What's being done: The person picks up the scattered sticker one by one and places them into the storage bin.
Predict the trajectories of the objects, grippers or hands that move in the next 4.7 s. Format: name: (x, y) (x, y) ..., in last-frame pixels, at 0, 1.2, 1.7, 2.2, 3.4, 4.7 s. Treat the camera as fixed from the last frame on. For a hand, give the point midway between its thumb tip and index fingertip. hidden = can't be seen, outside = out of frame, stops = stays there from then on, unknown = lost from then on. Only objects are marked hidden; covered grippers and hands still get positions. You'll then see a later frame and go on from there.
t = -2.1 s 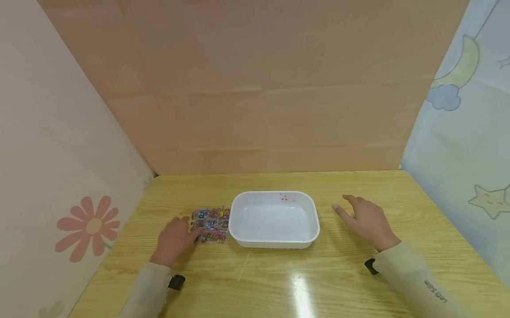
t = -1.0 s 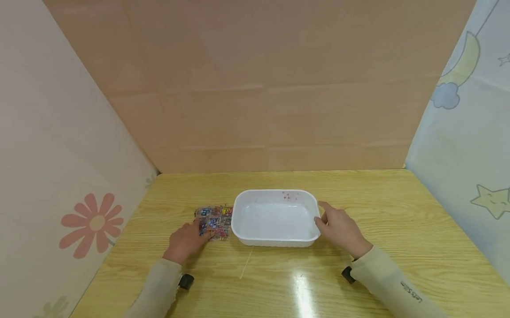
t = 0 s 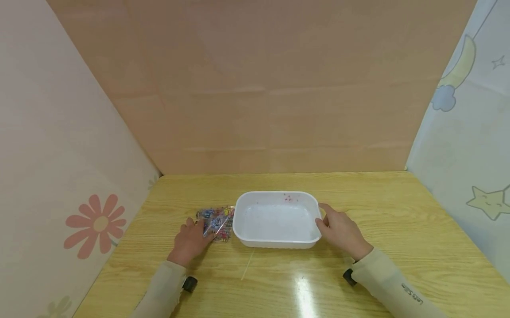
clear cartoon sticker sheet: (216, 223) (215, 223) (212, 214) (211, 202) (258, 214) (276, 222)
left hand: (209, 232) (203, 225) (199, 214) (198, 204) (250, 214) (262, 231)

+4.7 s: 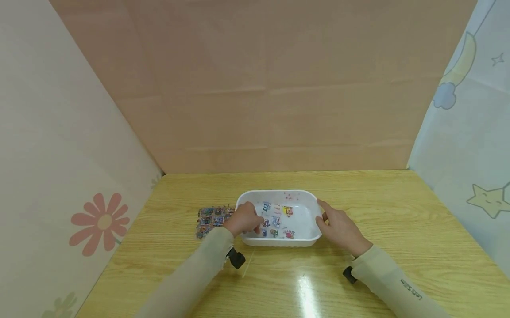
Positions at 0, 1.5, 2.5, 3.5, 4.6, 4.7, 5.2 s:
left hand: (263, 230) (212, 224) (212, 223) (213, 225) (207, 220) (204, 219) (202, 218)

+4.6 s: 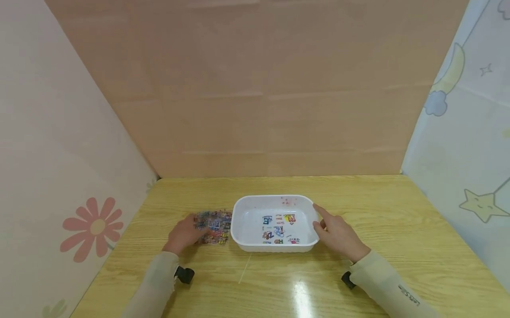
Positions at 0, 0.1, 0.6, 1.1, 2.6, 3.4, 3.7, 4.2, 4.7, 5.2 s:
clear cartoon sticker sheet: (212, 227) (212, 227) (211, 225) (211, 225) (220, 194) (258, 219) (268, 222) (277, 226) (282, 227) (282, 228)
left hand: (203, 225) (200, 224) (198, 222) (196, 221) (206, 196) (247, 217) (255, 222) (261, 228) (264, 230) (251, 212)

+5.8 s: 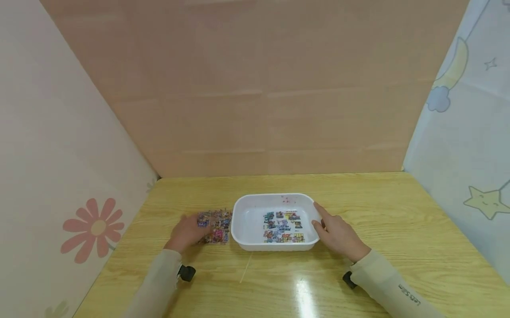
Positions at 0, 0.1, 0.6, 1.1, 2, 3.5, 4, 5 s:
clear cartoon sticker sheet: (213, 226) (213, 226) (213, 226) (213, 225) (214, 225) (213, 225) (212, 223) (212, 204)
left hand: (208, 223) (207, 226) (207, 227) (207, 228) (207, 224) (198, 225) (196, 221) (194, 205)

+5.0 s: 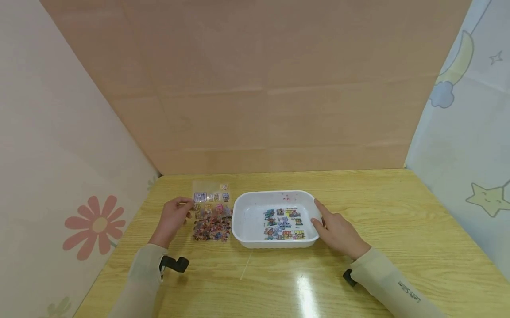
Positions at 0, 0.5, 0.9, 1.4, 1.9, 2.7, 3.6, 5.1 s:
clear cartoon sticker sheet: (212, 201) (211, 193) (216, 196) (235, 204) (246, 211) (259, 218) (272, 222) (283, 224)
left hand: (194, 203) (193, 197) (200, 199) (220, 205) (233, 209) (249, 212) (260, 218) (257, 211)

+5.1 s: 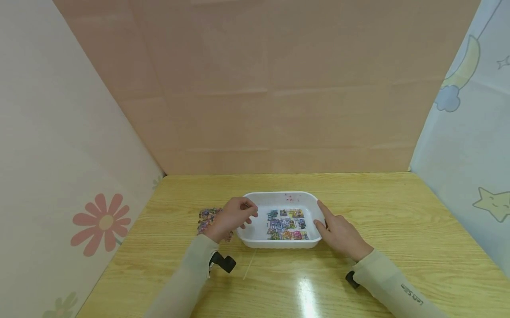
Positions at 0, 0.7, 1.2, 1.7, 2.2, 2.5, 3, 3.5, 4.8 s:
left hand: (260, 211) (218, 222) (213, 224) (214, 225) (217, 228) (217, 229) (217, 228) (209, 220) (205, 217)

